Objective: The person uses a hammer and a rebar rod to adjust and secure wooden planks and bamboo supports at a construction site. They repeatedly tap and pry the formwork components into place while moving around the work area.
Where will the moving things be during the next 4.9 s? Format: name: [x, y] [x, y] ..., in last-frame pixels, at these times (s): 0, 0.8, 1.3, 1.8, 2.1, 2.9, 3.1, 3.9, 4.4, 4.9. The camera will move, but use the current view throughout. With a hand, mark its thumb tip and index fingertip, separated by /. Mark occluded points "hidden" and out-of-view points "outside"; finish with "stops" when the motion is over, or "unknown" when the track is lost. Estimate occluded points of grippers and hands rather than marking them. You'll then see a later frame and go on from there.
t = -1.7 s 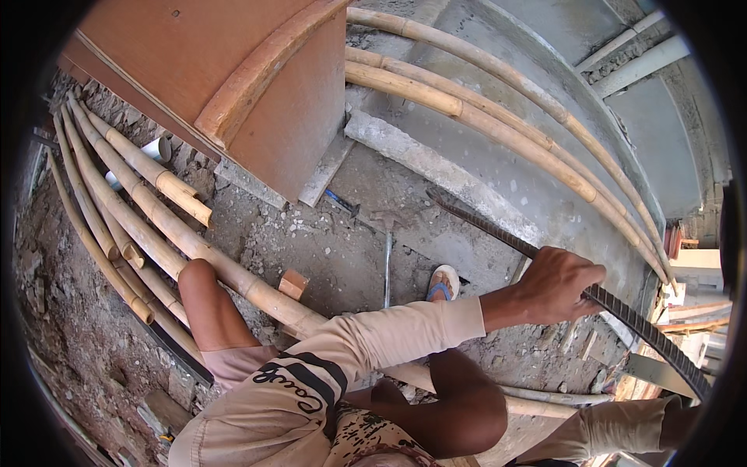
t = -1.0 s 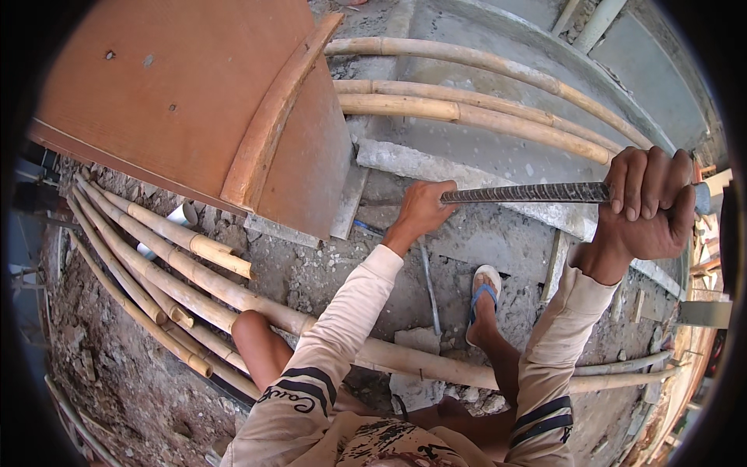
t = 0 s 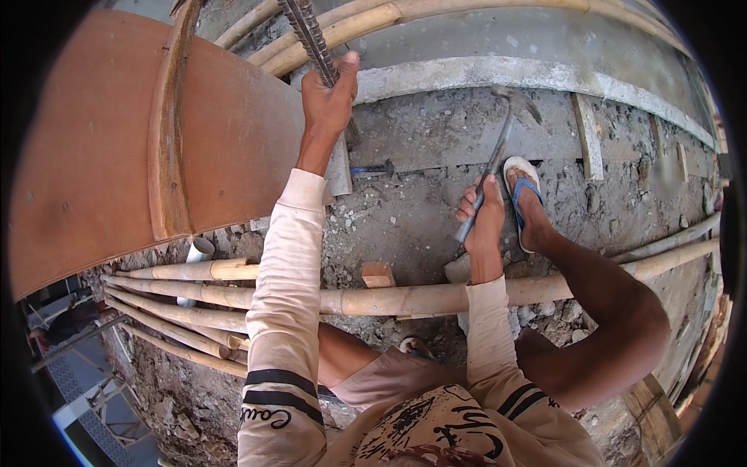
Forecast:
ribbed steel rebar rod: [326, 70] [334, 63] [333, 69] [333, 71] [323, 78] [333, 76] [336, 75] [350, 69] [347, 73] [448, 77]
claw hammer with metal handle: [496, 158] [448, 176] [489, 185] [500, 188] [473, 152] [385, 181] [459, 157] [475, 181] [497, 194] [426, 204]
right hand: [489, 179]/[475, 187] [435, 190]/[415, 202] [464, 192]/[444, 201] [476, 188]/[454, 196] [468, 178]/[449, 194] [422, 188]/[408, 204] [459, 178]/[444, 196] [463, 190]/[443, 200] [465, 193]/[446, 203] [433, 206]/[445, 198]

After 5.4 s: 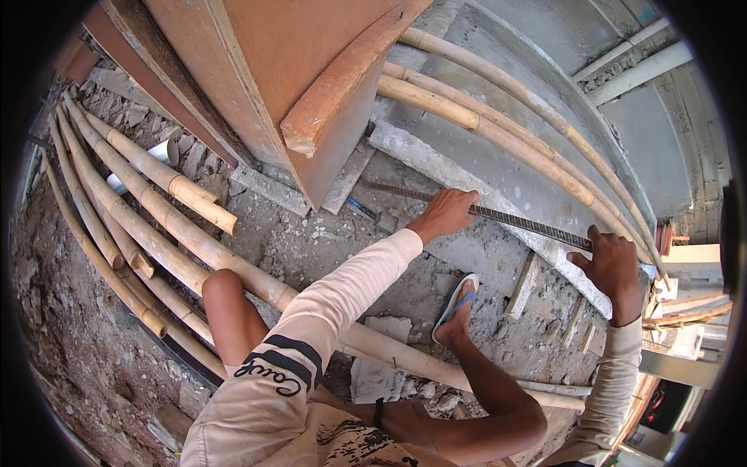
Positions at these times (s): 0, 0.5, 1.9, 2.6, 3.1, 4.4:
ribbed steel rebar rod: [490, 215] [478, 234] [435, 257] [443, 248] [443, 251] [448, 261]
right hand: [578, 254]/[598, 239] [569, 293]/[583, 298] [513, 297]/[518, 295] [531, 288]/[535, 287] [527, 300]/[533, 303] [535, 317]/[546, 325]

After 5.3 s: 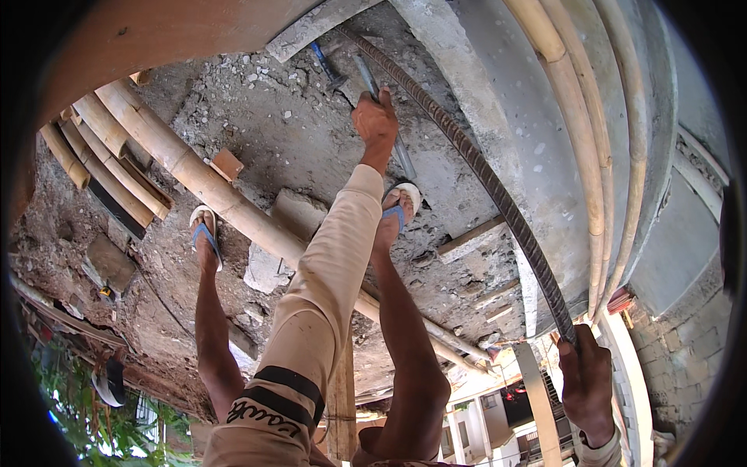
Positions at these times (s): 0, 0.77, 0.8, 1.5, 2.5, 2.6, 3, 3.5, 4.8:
ribbed steel rebar rod: [484, 173] [410, 160] [408, 156] [420, 165] [408, 172] [408, 174] [402, 177] [425, 137] [458, 159]
claw hammer with metal handle: [379, 107] [392, 107] [389, 106] [404, 97] [404, 97] [404, 97] [404, 97] [404, 97] [377, 82]
short wooden plank with nails: [315, 22] [315, 22] [315, 22] [328, 21] [322, 17] [333, 21] [287, 74] [286, 268] [259, 272]
left hand: [389, 94]/[378, 106] [394, 102]/[378, 106] [390, 101]/[372, 104] [277, 45]/[279, 53] [268, 40]/[271, 47] [269, 40]/[272, 44] [222, 137]/[217, 138] [249, 308]/[243, 292] [247, 330]/[222, 306]
right hand: [561, 342]/[565, 346] [459, 272]/[469, 275] [463, 265]/[472, 268] [486, 310]/[497, 315] [474, 306]/[480, 316] [472, 304]/[478, 314] [457, 315]/[463, 324] [501, 246]/[512, 248] [392, 112]/[404, 96]

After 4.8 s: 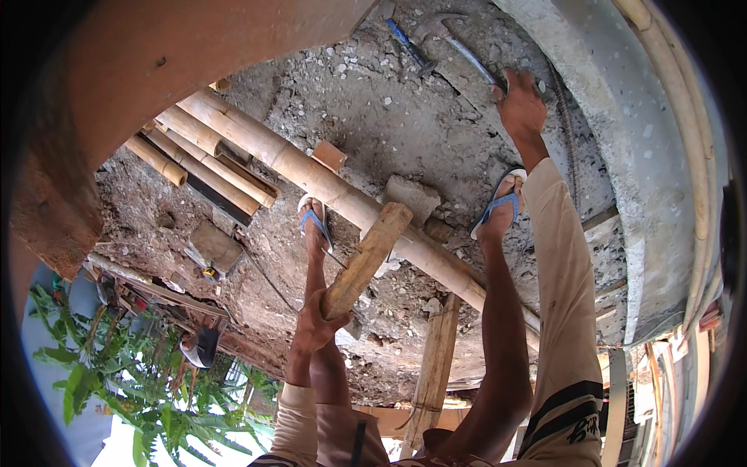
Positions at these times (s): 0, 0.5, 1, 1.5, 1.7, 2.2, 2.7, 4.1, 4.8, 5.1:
claw hammer with metal handle: [473, 61] [514, 106] [605, 262] [669, 247] [694, 249] hidden hidden hidden [694, 265] [677, 215]
short wooden plank with nails: [366, 260] [397, 221] [603, 82] [598, 84] [592, 84] [583, 84] [583, 86] [576, 86] [554, 89] [567, 85]
left hand: [350, 314]/[327, 290] [366, 301]/[330, 267] [543, 115]/[535, 70] [536, 62]/[518, 73] [531, 72]/[512, 83] [520, 83]/[502, 99] [525, 81]/[499, 95] [513, 84]/[493, 106] [502, 95]/[480, 113] [516, 83]/[485, 99]
right hand: [496, 91]/[505, 73] [492, 146]/[499, 139] [561, 272]/[564, 272] [600, 242]/[599, 251] [616, 235]/[611, 242] [681, 307]/[662, 278] [663, 283]/[642, 261] [649, 251]/[626, 241] [609, 240]/[601, 240] [611, 193]/[606, 206]

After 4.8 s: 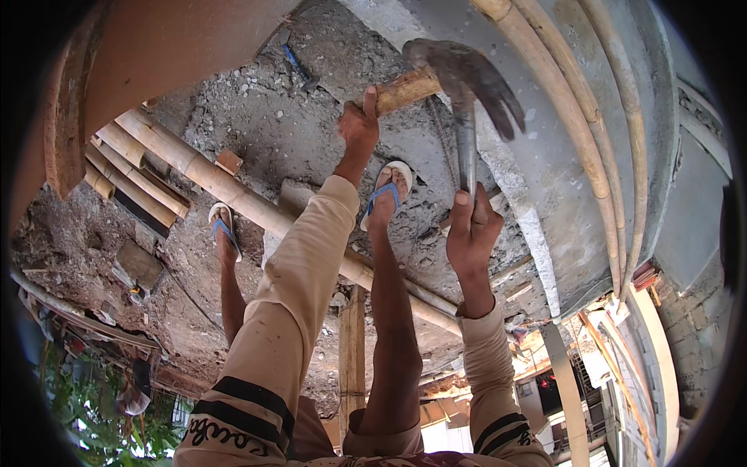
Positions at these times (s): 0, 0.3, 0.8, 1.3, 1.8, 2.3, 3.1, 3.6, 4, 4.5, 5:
claw hammer with metal handle: [467, 146] [452, 129] [441, 125] [463, 150] [534, 129] [537, 133] [492, 132] [489, 134] [487, 132] [537, 152] [505, 230]
short wooden plank with nails: [414, 86] [424, 81] [420, 86] [433, 80] [425, 82] [429, 80] [438, 82] [438, 86] [442, 86] [444, 90] [517, 132]
left hand: [370, 99]/[357, 118] [381, 87]/[360, 105] [371, 86]/[358, 107] [381, 93]/[363, 112] [391, 94]/[367, 97] [393, 91]/[369, 100] [421, 86]/[389, 94] [417, 96]/[388, 106] [420, 96]/[389, 103] [410, 98]/[379, 104] [467, 139]/[463, 112]
right hand: [454, 191]/[457, 198] [460, 157]/[464, 172] [450, 153]/[460, 166] [450, 175]/[460, 179] [527, 174]/[520, 193] [523, 171]/[511, 189] [500, 162]/[499, 175] [494, 165]/[491, 184] [492, 160]/[484, 178] [506, 171]/[487, 179] [492, 253]/[470, 267]

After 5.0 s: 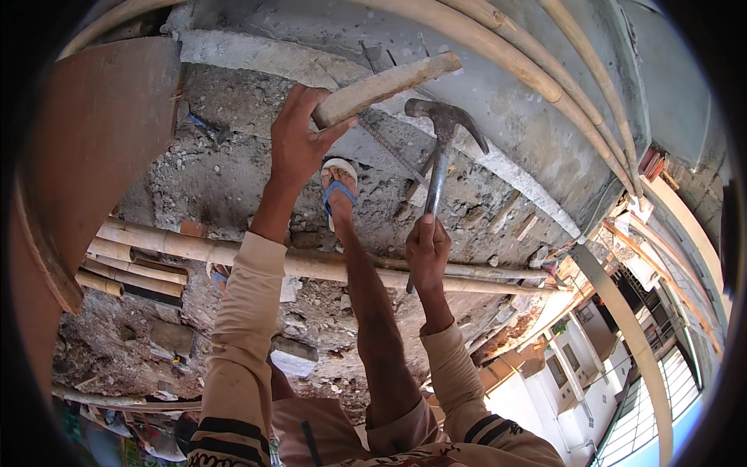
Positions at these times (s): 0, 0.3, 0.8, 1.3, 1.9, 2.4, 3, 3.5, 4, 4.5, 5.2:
claw hammer with metal handle: [437, 184] [467, 267] [447, 281] [434, 283] [373, 262] [287, 293] hidden hidden hidden hidden hidden
short wooden plank with nails: [385, 86] [380, 179] [406, 138] stops
left hand: [345, 120]/[326, 100] [348, 202]/[340, 172] [371, 131]/[349, 127] [392, 139]/[386, 139] [237, 270]/[239, 260] unknown
right hand: [430, 214]/[417, 235] [459, 286]/[443, 301] [444, 300]/[433, 316] [430, 300]/[424, 316] [372, 293]/[379, 289] [288, 317]/[312, 317] [329, 384]/[359, 366] [297, 441]/[331, 417] [294, 457]/[325, 432] [329, 451]/[356, 423] [366, 432]/[385, 409]

